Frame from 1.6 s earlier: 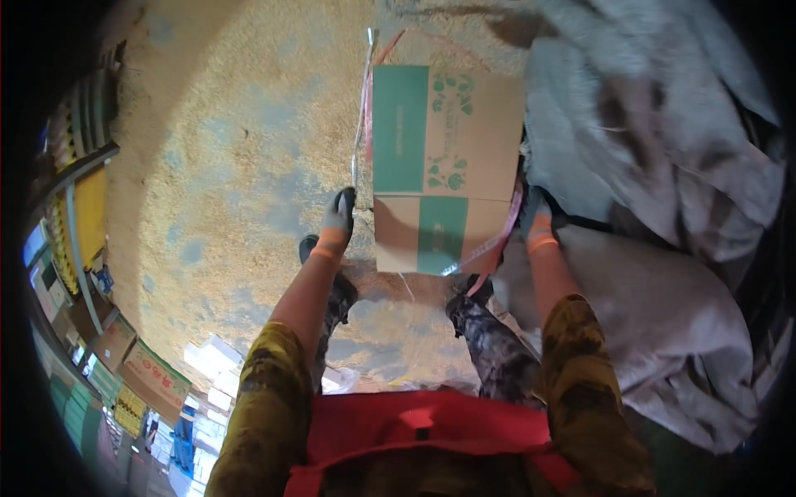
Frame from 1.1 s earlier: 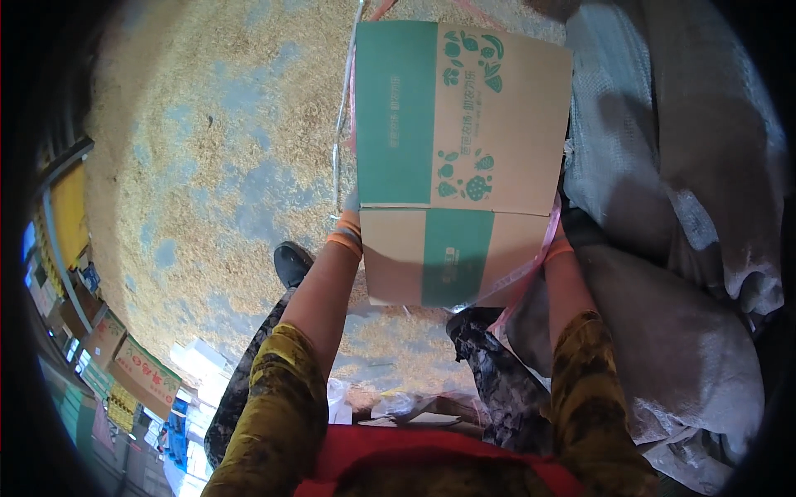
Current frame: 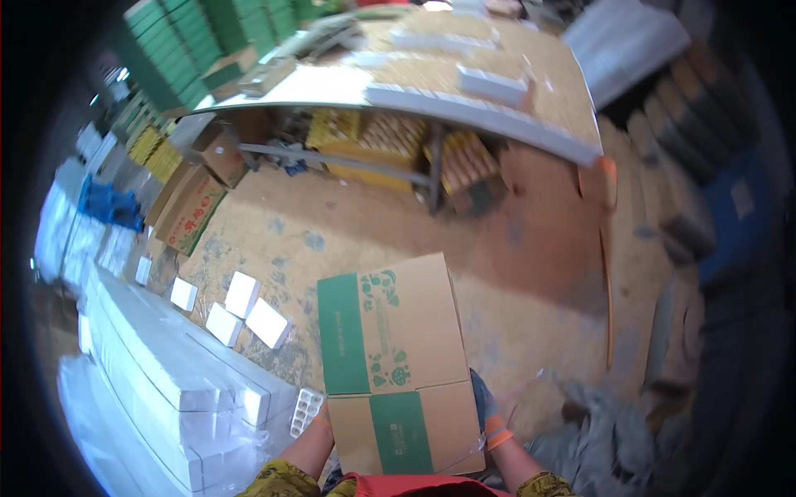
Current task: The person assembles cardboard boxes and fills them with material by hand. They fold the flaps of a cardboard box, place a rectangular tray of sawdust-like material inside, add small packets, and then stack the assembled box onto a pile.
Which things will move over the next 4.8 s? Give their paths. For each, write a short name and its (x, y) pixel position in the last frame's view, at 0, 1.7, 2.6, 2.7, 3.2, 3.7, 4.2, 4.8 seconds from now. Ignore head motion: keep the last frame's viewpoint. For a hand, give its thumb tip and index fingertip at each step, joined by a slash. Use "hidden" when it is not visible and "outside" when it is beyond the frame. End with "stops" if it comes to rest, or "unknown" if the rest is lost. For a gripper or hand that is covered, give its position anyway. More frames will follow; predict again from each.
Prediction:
stack of flattened green and brown boxes: (396, 367) (309, 75) (306, 60) (279, 59) (272, 61) (272, 61) (281, 51) (313, 73)
pink plastic strap: (479, 445) (333, 52) (243, 129) (232, 141) (201, 182) hidden hidden hidden
left hand: (352, 366)/(371, 362) (267, 97)/(267, 106) (303, 76)/(296, 74) (281, 65)/(268, 59) (144, 225)/(149, 227) (180, 195)/(179, 194) (252, 57)/(254, 52) (284, 70)/(279, 69)
right hand: (470, 386)/(468, 372) (356, 47)/(356, 46) outside outside (185, 117)/(183, 118) (252, 94)/(259, 92) (290, 77)/(292, 76) (368, 76)/(386, 77)

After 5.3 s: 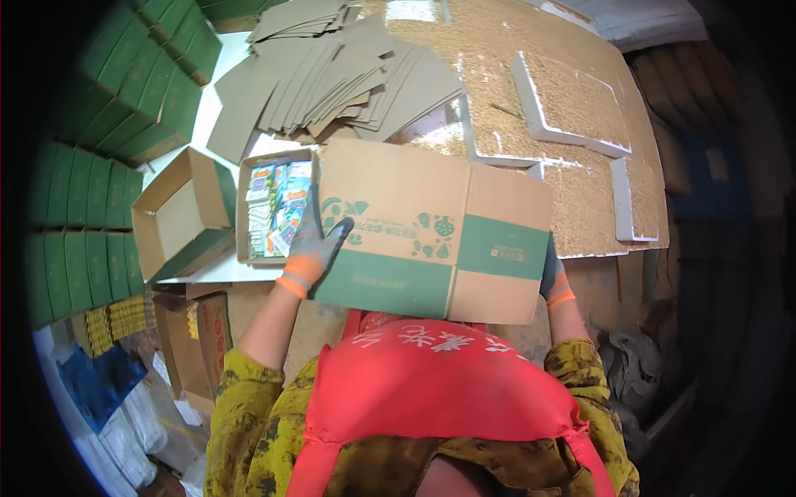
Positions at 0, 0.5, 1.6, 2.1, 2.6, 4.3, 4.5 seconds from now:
stack of flattened green and brown boxes: (429, 234) (426, 227) (329, 245) stops
green and brown cardboard box: (429, 231) (423, 227) (464, 312) (464, 259) (489, 239) (444, 219) (415, 268)
left hand: (350, 223)/(319, 187) (334, 235)/(296, 202) (414, 357)/(413, 314) (402, 279)/(410, 248) (405, 209)/(366, 192) (299, 237)/(278, 203) (286, 202)/(321, 186)
right hand: (537, 245)/(534, 231) (531, 205)/(524, 200) (527, 333)/(538, 270) (558, 302)/(541, 276) (577, 360)/(590, 350) (581, 273)/(578, 236) (506, 356)/(505, 329)

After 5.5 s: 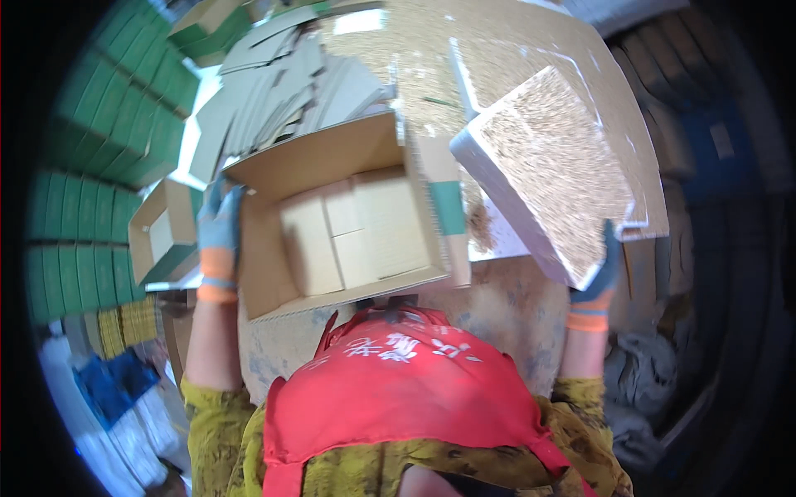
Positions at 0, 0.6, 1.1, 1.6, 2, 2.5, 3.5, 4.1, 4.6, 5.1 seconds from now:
green and brown cardboard box: (336, 224) (281, 275) (326, 232) (323, 234) (323, 234) (323, 234) (330, 230) (352, 232) (247, 139) (162, 226)
white foam tray of husks: (547, 174) (302, 250) (320, 241) (320, 241) (320, 241) (320, 241) hidden hidden hidden hidden
grey cardboard sheet: hidden hidden hidden (352, 103) (473, 23) (471, 45) (257, 257) (327, 236) (245, 158) (154, 235)
grey cardboard sheet: hidden hidden hidden hidden (383, 71) (377, 96) stops
left hand: (235, 205)/(237, 186) (241, 194)/(254, 175) (238, 211)/(236, 185) (220, 252)/(217, 251) (250, 240)/(240, 240) (259, 258)/(247, 237) (266, 237)/(235, 207) (310, 250)/(282, 223) (142, 274)/(142, 260) (161, 294)/(171, 278)
right hand: (606, 230)/(592, 208) (385, 204)/(407, 127) (396, 96)/(403, 102) (400, 76)/(406, 77) (520, 45)/(523, 44) (541, 80)/(547, 78) (379, 253)/(362, 222) (417, 222)/(428, 193) (305, 130)/(289, 137) (169, 206)/(182, 193)

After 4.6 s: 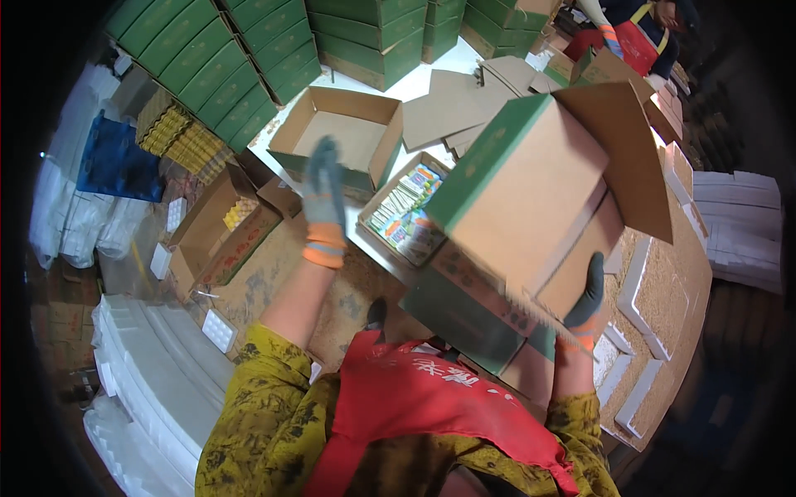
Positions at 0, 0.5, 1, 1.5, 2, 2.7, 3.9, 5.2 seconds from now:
green and brown cardboard box: (547, 199) (349, 127) (343, 120) stops
green and brown cardboard box: hidden hidden (486, 274) (535, 307) (590, 325) (569, 369) (590, 352) (561, 313)
grey cardboard sheet: (566, 236) (339, 128) (332, 115) stops
left hand: (326, 164)/(330, 147) (269, 168)/(289, 164) (320, 194)/(313, 174) (477, 257)/(461, 216) (521, 228)/(529, 176) (530, 319)/(546, 287) (598, 312)/(573, 323) (497, 233)/(516, 232)
right hand: (597, 256)/(572, 237) (391, 131)/(401, 128) (479, 224)/(506, 199) (602, 337)/(611, 330) (639, 349)/(646, 331) (565, 414)/(608, 375) (598, 394)/(605, 373) (567, 421)/(623, 378)

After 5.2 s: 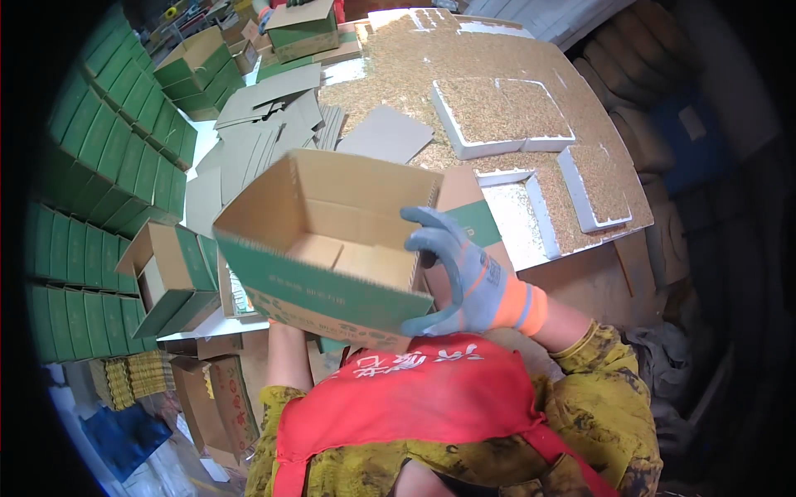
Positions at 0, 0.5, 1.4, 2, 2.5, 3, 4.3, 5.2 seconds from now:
green and brown cardboard box: (330, 248) (355, 258) (352, 244) (281, 300) (359, 243) (362, 242) (353, 247) (353, 247)
white foam tray of husks: (595, 186) (595, 186) (544, 159) (372, 225) (366, 243) (364, 254) stops
grey cardboard sheet: (386, 137) (386, 137) (386, 137) (386, 137) (386, 137) (386, 137) (369, 143) (411, 95)
left hand: (263, 244)/(284, 224) (267, 236)/(270, 220) (277, 238)/(274, 218) (262, 225)/(283, 215) (283, 226)/(272, 207) (283, 243)/(279, 214) (260, 282)/(248, 290) (258, 274)/(251, 275)
right hand: (420, 324)/(416, 239) (550, 220)/(575, 200) (598, 218)/(591, 195) (447, 228)/(458, 156) (425, 246)/(445, 237) (358, 295)/(306, 261) (423, 122)/(405, 120) (447, 103)/(460, 105)

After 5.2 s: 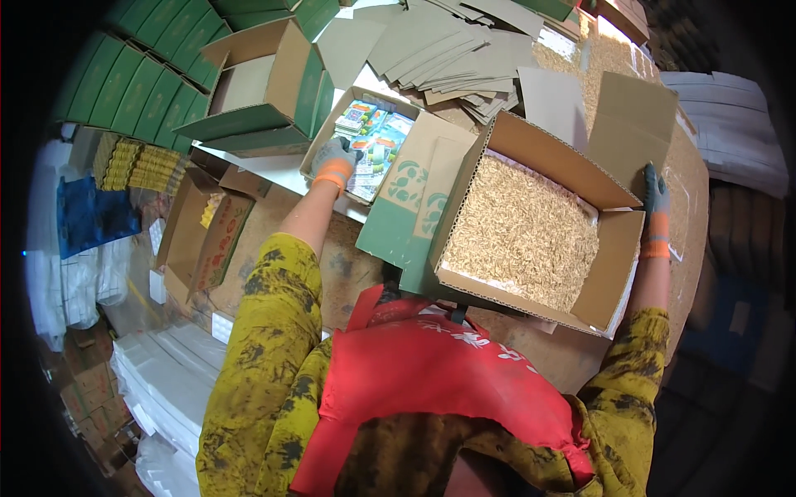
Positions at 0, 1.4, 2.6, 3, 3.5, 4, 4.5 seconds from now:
green and brown cardboard box: (535, 226) (524, 224) (243, 65) (238, 59) stops
green and brown cardboard box: hidden hidden hidden (496, 222) (509, 232) (582, 261) (540, 329)
grey cardboard sheet: (632, 130) (549, 236) (215, 66) (217, 58) stops
left hand: (361, 152)/(350, 148) (486, 227)/(458, 185) (205, 135)/(212, 127) (262, 150)/(250, 130) (441, 210)/(431, 172) (493, 229)/(532, 175) (508, 331)/(524, 288)
right hand: (649, 163)/(648, 168) (567, 253)/(577, 232) (281, 50)/(317, 42) (462, 165)/(481, 138) (591, 241)/(618, 237) (657, 245)/(659, 226) (590, 326)/(632, 270)

